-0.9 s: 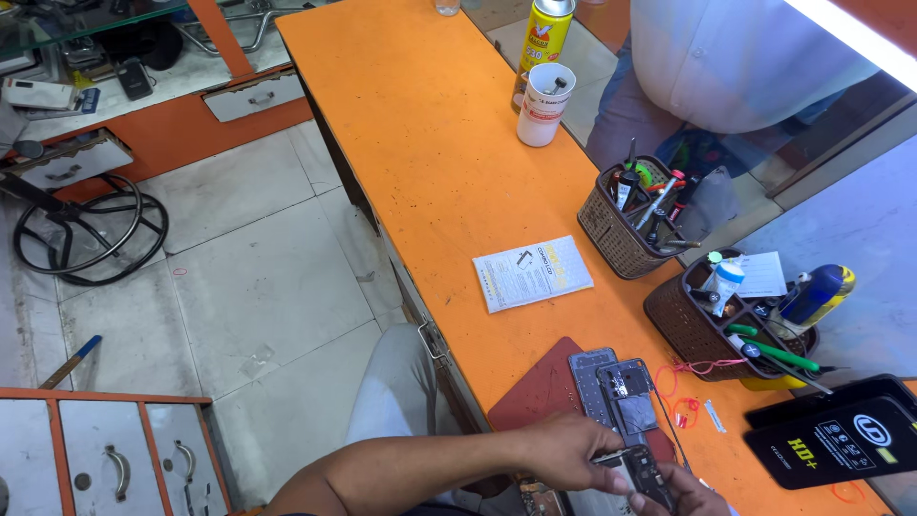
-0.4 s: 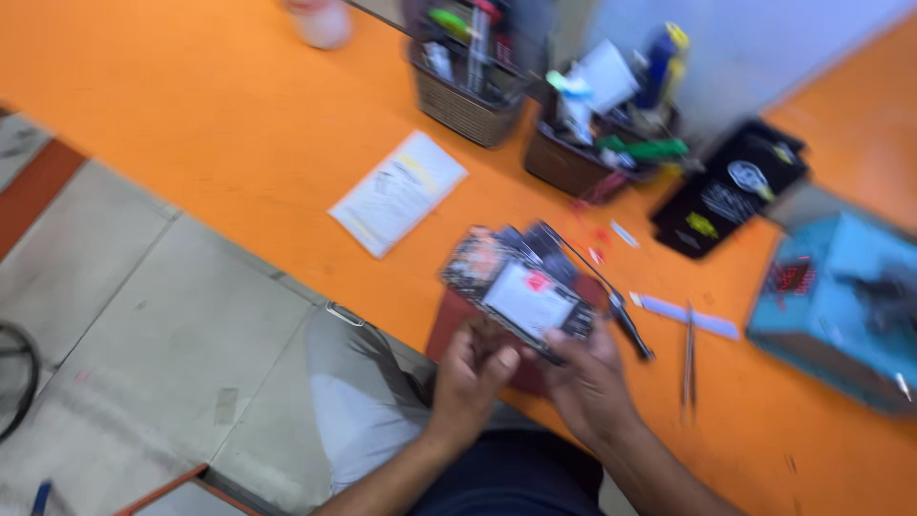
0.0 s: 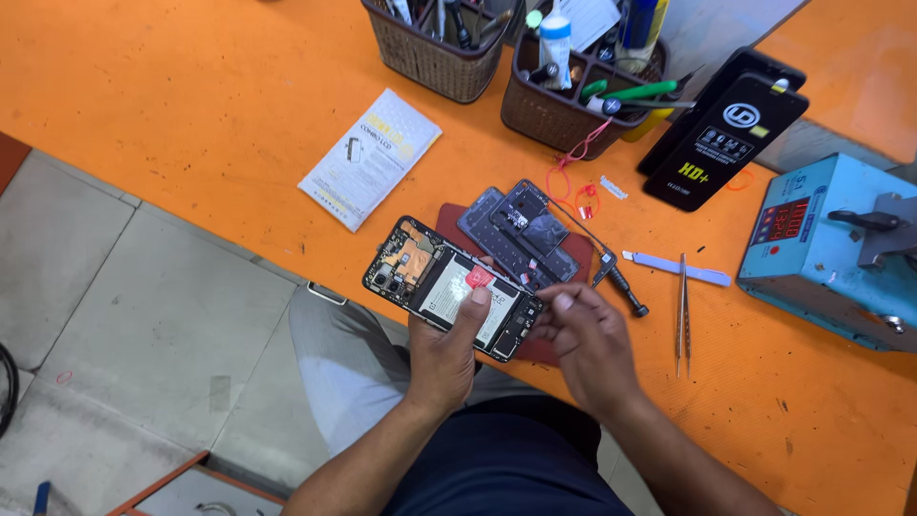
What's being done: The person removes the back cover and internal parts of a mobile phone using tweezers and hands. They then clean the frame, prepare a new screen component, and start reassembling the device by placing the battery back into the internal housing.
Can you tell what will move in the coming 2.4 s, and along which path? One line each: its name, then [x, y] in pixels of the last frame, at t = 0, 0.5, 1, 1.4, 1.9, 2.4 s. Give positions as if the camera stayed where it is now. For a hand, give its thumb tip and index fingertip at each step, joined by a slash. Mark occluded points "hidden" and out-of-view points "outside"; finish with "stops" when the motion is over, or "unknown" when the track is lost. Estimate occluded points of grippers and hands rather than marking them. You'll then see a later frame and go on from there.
opened phone with exposed battery and circuit board: [451, 288] [446, 292] [447, 298] [446, 297] [463, 293] [474, 282]
left hand: [482, 292]/[488, 268] [486, 299]/[490, 281] [491, 307]/[491, 287] [481, 307]/[465, 258] [473, 305]/[493, 260] [480, 297]/[499, 268]
right hand: [553, 305]/[541, 295] [541, 311]/[535, 300] [541, 306]/[536, 299] [542, 318]/[536, 307] [538, 350]/[531, 342] [537, 357]/[530, 343]

